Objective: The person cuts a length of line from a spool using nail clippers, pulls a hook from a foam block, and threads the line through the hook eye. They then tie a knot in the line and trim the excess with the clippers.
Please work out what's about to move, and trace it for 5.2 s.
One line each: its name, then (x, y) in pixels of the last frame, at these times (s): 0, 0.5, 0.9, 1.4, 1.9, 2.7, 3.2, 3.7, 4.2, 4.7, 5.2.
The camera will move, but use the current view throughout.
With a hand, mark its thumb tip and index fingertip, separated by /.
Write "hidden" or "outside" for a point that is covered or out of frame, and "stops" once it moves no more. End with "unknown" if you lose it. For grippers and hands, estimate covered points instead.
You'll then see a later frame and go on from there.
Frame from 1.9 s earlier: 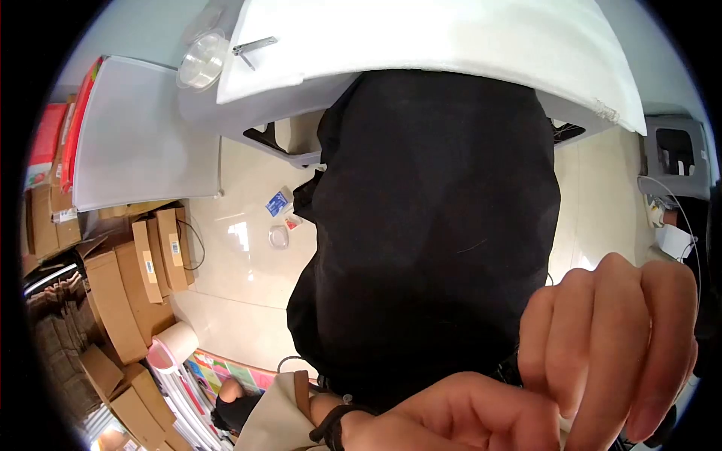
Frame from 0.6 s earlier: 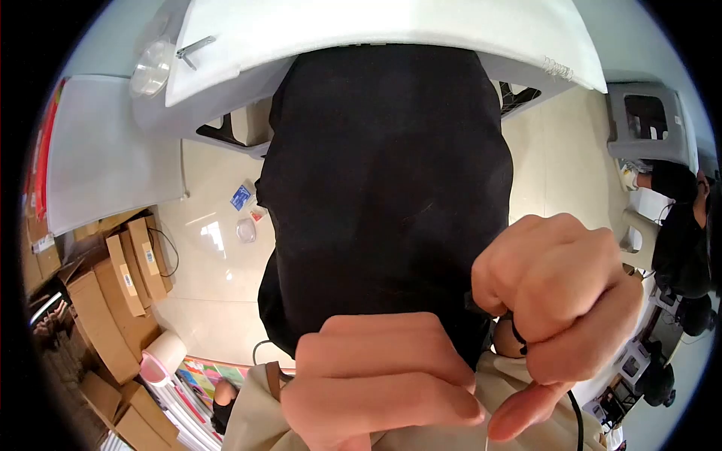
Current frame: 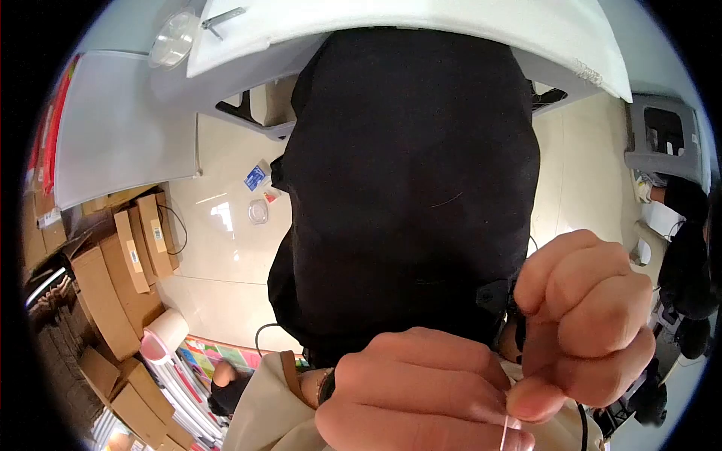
clear fishing line: (504, 428) (497, 429) (496, 427) (499, 426) (502, 420) (480, 361) (507, 379) (533, 395) (505, 444) (505, 425) (507, 426)
left hand: outside/(511, 431) outside/(478, 431) outside/(483, 426) outside/(481, 430) outside/(475, 444) outside/(473, 436) outside/(465, 432) outside outside/(491, 447) (466, 448)/(468, 438) outside
right hand: (471, 422)/(546, 375) (467, 422)/(544, 371) (477, 427)/(550, 361) (479, 423)/(548, 353) (481, 406)/(548, 356) (461, 294)/(534, 302) outside outside/(498, 384) (493, 439)/(550, 385) (506, 405)/(545, 370) (489, 431)/(544, 376)

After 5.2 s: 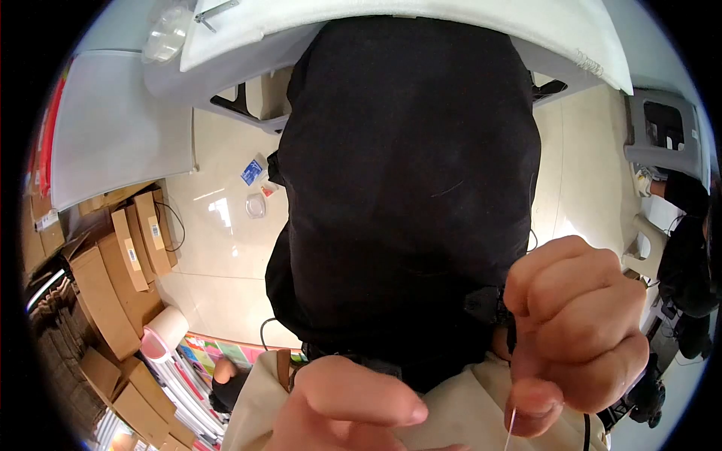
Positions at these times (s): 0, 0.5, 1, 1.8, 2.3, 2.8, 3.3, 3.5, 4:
clear fishing line: (511, 426) (507, 302) (487, 241) (456, 173) (420, 85) (467, 169) (478, 184) (477, 193) (485, 201)
left hand: outside (466, 308)/(450, 287) (472, 289)/(484, 274) (435, 255)/(434, 256) (396, 217)/(415, 220) (429, 243)/(440, 239) (410, 219)/(439, 219) (406, 226)/(437, 206) (425, 230)/(437, 214)
right hand: (492, 432)/(549, 373) (513, 318)/(565, 294) (486, 283)/(540, 254) (502, 116)/(494, 78) (489, 250)/(499, 178) (476, 240)/(489, 214) (465, 246)/(481, 232) (456, 233)/(481, 220) (462, 239)/(484, 223)

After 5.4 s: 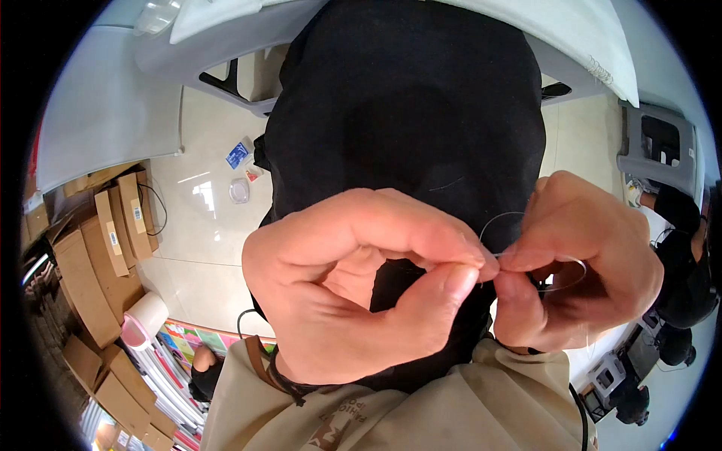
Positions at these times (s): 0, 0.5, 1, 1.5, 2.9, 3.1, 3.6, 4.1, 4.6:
clear fishing line: (502, 242) (490, 321) (474, 328) (470, 277) (494, 295) (488, 300) (467, 239) (519, 165) (525, 260)
small metal fishing hook: hidden hidden hidden (440, 275) (466, 295) (472, 283) (479, 258) (408, 315) hidden
left hand: (461, 265)/(452, 244) (477, 287)/(453, 248) (397, 286)/(405, 219) (366, 267)/(389, 208) (269, 277)/(348, 232) (259, 267)/(342, 214) (264, 190)/(354, 116) (304, 201)/(384, 120) (411, 414)/(493, 362)
right hand: (497, 267)/(518, 252) (482, 294)/(505, 277) (429, 276)/(477, 264) (462, 271)/(498, 234) (548, 321)/(577, 302) (540, 329)/(566, 312) (522, 319)/(544, 295) (580, 344)/(594, 296) (436, 371)/(450, 344)

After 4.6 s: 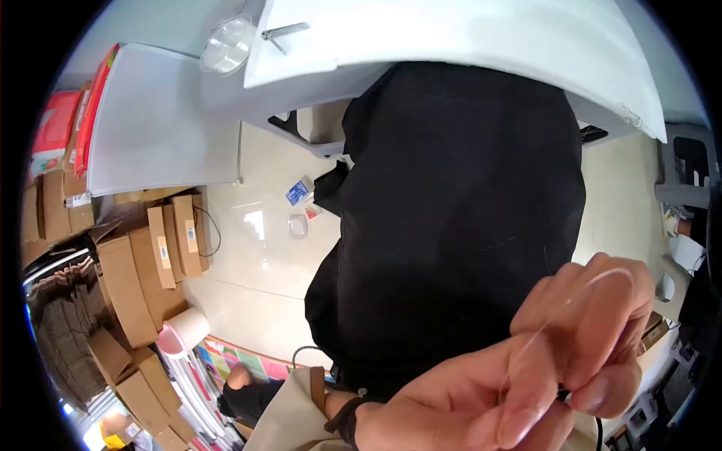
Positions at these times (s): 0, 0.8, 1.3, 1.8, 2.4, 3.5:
clear fishing line: (558, 310) (606, 326) (613, 321) (525, 333) (561, 283) hidden
left hand: (485, 405)/(534, 370) (492, 393)/(530, 376) (509, 388)/(537, 382) (496, 359)/(524, 361) (508, 339)/(520, 325) (495, 443)/(472, 427)
right hand: (489, 393)/(502, 372) (466, 312)/(474, 320) (496, 316)/(494, 327) (585, 298)/(536, 281) (494, 370)/(559, 307) outside

